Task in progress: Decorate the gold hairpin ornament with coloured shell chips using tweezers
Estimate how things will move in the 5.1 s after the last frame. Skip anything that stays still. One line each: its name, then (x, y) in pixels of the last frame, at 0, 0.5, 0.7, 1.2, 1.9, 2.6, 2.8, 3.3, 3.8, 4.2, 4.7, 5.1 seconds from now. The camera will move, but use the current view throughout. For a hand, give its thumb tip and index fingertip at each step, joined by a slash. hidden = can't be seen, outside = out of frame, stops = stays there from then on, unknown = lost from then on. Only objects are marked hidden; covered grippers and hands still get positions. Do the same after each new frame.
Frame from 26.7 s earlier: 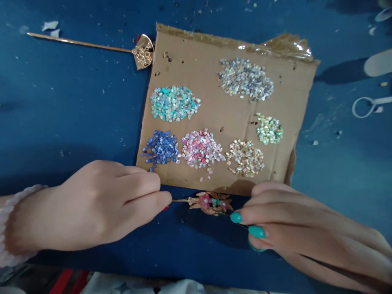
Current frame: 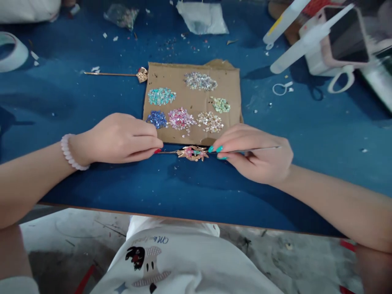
gold hairpin with pink and teal ornament: (189, 153) (188, 150) (188, 149) (191, 145) (189, 149) (191, 142) (195, 129) (197, 117) (196, 120) stops
metal tweezers: (242, 150) (258, 132) (265, 116) (258, 101) (258, 101) (255, 94) (260, 92) (263, 72) (259, 75) (260, 74) (262, 71) (258, 74)
left hand: (156, 150)/(158, 149) (155, 153)/(157, 154) (155, 154)/(160, 156) (176, 148)/(178, 154) (175, 166)/(172, 176) (165, 156)/(178, 162) (164, 137)/(184, 150) (167, 124)/(185, 135) (169, 122)/(177, 129) (170, 125)/(176, 131) (171, 121)/(176, 131) (172, 122)/(176, 132)
right hand: (218, 152)/(217, 160) (227, 134)/(229, 137) (237, 120)/(235, 122) (240, 103)/(235, 100) (236, 106)/(235, 100) (236, 99)/(236, 94) (239, 93)/(239, 88) (240, 78)/(241, 74) (239, 82)/(239, 78) (239, 81)/(239, 78) (243, 75)/(237, 79) (237, 80)/(231, 84)

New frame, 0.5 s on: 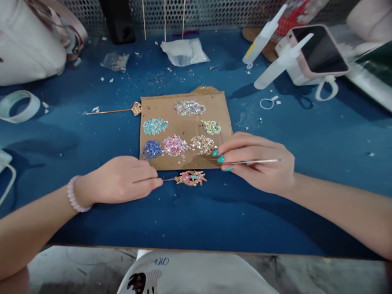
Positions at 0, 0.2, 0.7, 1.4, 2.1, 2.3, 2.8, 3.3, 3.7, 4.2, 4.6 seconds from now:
gold hairpin with pink and teal ornament: (187, 178) (187, 177) (189, 173) (188, 175) (189, 167) (192, 155) (192, 145) stops
metal tweezers: (248, 162) (252, 145) (245, 129) (246, 127) (242, 121) (246, 118) (246, 100) (243, 101) (244, 101) (245, 99) (242, 101)
left hand: (155, 185)/(158, 184) (155, 186)/(161, 186) (174, 179)/(178, 182) (174, 201)/(174, 208) (165, 184)/(179, 190) (162, 166)/(183, 178) (164, 155)/(182, 165) (165, 153)/(174, 157) stops
right hand: (221, 163)/(222, 168) (228, 147)/(225, 152) (229, 130)/(223, 130) (227, 132)/(224, 128) (226, 125)/(224, 122) (227, 119)/(226, 116) (227, 105)/(227, 102) (226, 107)/(225, 105) (226, 107)/(225, 105) (229, 103)/(223, 107) (224, 107)/(219, 111)

